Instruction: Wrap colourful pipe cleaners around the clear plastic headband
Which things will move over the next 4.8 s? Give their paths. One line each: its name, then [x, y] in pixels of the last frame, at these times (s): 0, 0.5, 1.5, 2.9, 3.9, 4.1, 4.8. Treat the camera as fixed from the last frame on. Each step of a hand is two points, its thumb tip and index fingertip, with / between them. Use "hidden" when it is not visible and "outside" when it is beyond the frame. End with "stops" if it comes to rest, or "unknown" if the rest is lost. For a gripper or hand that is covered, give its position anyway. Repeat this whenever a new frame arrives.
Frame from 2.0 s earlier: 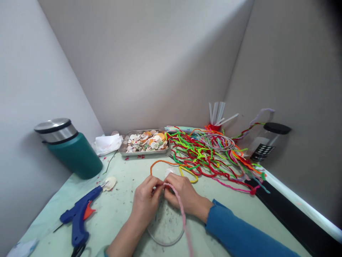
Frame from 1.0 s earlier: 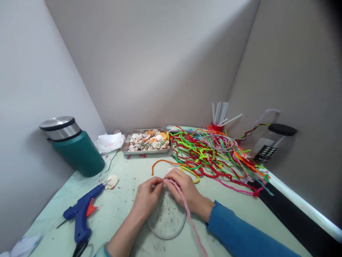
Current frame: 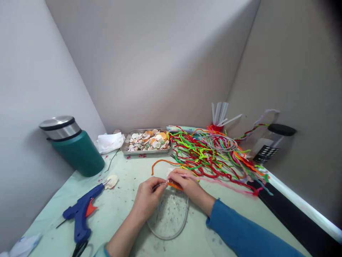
clear plastic headband with orange wrapping: [187, 211] [191, 212] [186, 202] [191, 208] stops
light pink pipe cleaner: [210, 179] [199, 160] [191, 161] [196, 187] [194, 201] [174, 155] [172, 153]
left hand: [166, 183]/[168, 185] [167, 185]/[169, 181] [161, 175]/[163, 176] [168, 184]/[167, 186] [165, 179]/[163, 191] [164, 178]/[163, 188] [164, 177]/[160, 187]
right hand: [172, 175]/[170, 182] [170, 179]/[171, 185] [165, 179]/[164, 184] [167, 181]/[165, 182] [167, 180]/[166, 181] [166, 183]/[166, 183] [167, 183]/[166, 185]

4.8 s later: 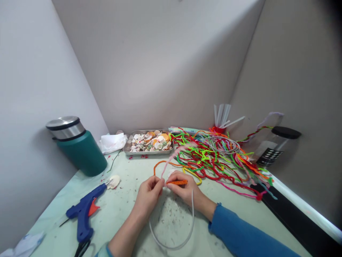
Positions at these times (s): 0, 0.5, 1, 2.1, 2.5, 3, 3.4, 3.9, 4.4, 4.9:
clear plastic headband with orange wrapping: [193, 213] [195, 205] [196, 206] [185, 201] [185, 198] [190, 204] [188, 204] [189, 207] [195, 207] [193, 206]
light pink pipe cleaner: [174, 154] [167, 153] [166, 158] [177, 159] [190, 163] [188, 172] [177, 210] [185, 192] [163, 151] [140, 163]
left hand: [166, 179]/[162, 188] [164, 179]/[163, 180] [165, 183]/[170, 178] [161, 175]/[163, 177] [162, 175]/[163, 178] [163, 181]/[166, 176] [162, 180]/[166, 179] [163, 179]/[165, 185] [163, 176]/[166, 185] [161, 175]/[162, 184]
right hand: [169, 185]/[168, 186] [171, 179]/[172, 180] [171, 179]/[171, 180] [171, 177]/[168, 177] [172, 175]/[169, 178] [168, 185]/[163, 185] [167, 186]/[162, 187] [170, 178]/[168, 179] stops

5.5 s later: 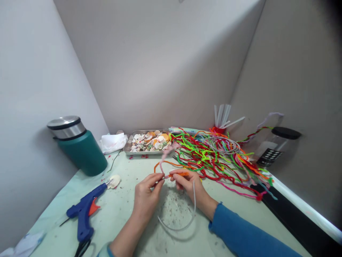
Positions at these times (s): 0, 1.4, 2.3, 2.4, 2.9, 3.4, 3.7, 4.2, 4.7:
clear plastic headband with orange wrapping: [195, 202] [183, 207] [191, 203] [191, 204] [188, 204] [192, 205] [195, 209] [196, 208] [194, 202]
light pink pipe cleaner: [165, 155] [175, 153] [191, 176] [191, 175] [186, 182] [175, 183] [152, 157] [154, 159] [160, 154]
left hand: [163, 181]/[167, 176] [165, 178]/[167, 180] [164, 180]/[168, 175] [164, 181]/[167, 174] [163, 179]/[167, 184] [164, 177]/[163, 187] [163, 178]/[164, 185] [162, 175]/[165, 187] [163, 180]/[165, 175]
right hand: [174, 175]/[170, 173] [173, 176]/[169, 175] [168, 183]/[163, 181] [169, 183]/[163, 181] [169, 179]/[169, 177] [170, 177]/[167, 178] [170, 181]/[166, 179] [171, 179]/[167, 177] [173, 175]/[169, 172]

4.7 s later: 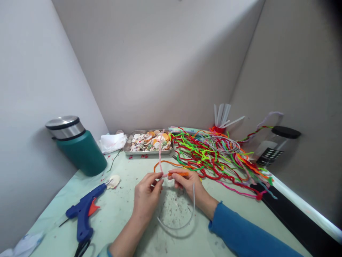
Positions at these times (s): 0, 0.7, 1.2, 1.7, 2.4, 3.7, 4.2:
clear plastic headband with orange wrapping: [194, 201] [186, 199] [184, 205] [189, 202] [185, 202] [195, 199] [195, 201]
light pink pipe cleaner: [160, 154] [163, 161] [187, 160] [187, 174] [141, 190] [159, 162] [157, 164]
left hand: [162, 180]/[165, 175] [158, 175]/[161, 174] [161, 175]/[163, 175] [162, 179]/[165, 175] [161, 178]/[163, 178] [160, 175]/[158, 176] [162, 179]/[165, 175]
right hand: [173, 174]/[169, 172] [171, 178]/[167, 174] [170, 179]/[165, 175] [169, 181]/[163, 181] [167, 183]/[165, 185] [175, 173]/[170, 170] [173, 176]/[169, 172]

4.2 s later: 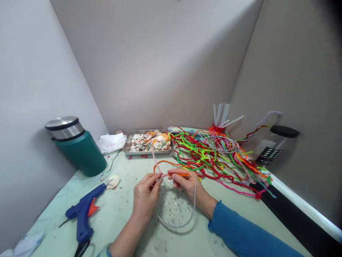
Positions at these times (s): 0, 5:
clear plastic headband with orange wrapping: [194, 201] [167, 192]
light pink pipe cleaner: [157, 163] [170, 171]
left hand: [162, 179]/[164, 175] [150, 172]/[153, 173]

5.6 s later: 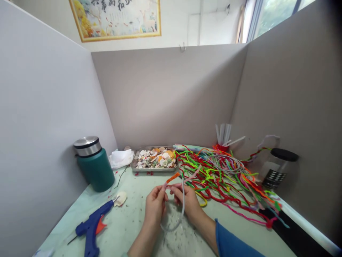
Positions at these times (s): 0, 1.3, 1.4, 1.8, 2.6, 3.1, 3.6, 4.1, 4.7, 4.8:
clear plastic headband with orange wrapping: [184, 201] [192, 213] [193, 212] [195, 215] [194, 213] [193, 215] [168, 210] [177, 207] [192, 214] [192, 214]
light pink pipe cleaner: [186, 179] [183, 194] [178, 193] [157, 183] [161, 176] [162, 180] [177, 182] [184, 183] [187, 190] [186, 190]
left hand: [166, 186]/[167, 189] [170, 191]/[171, 203] [170, 190]/[171, 204] [167, 188]/[171, 198] [166, 194]/[168, 186] [165, 190]/[167, 189] [166, 189]/[168, 190] [168, 190]/[169, 192] [167, 194]/[168, 188] [167, 194]/[168, 188]
right hand: [171, 188]/[170, 192] [174, 189]/[171, 188] [174, 188]/[171, 191] [174, 188]/[171, 189] [176, 185]/[172, 184] [174, 188]/[170, 184] [171, 190]/[167, 191] [172, 190]/[169, 191] [171, 191]/[169, 202] [170, 193]/[167, 198]

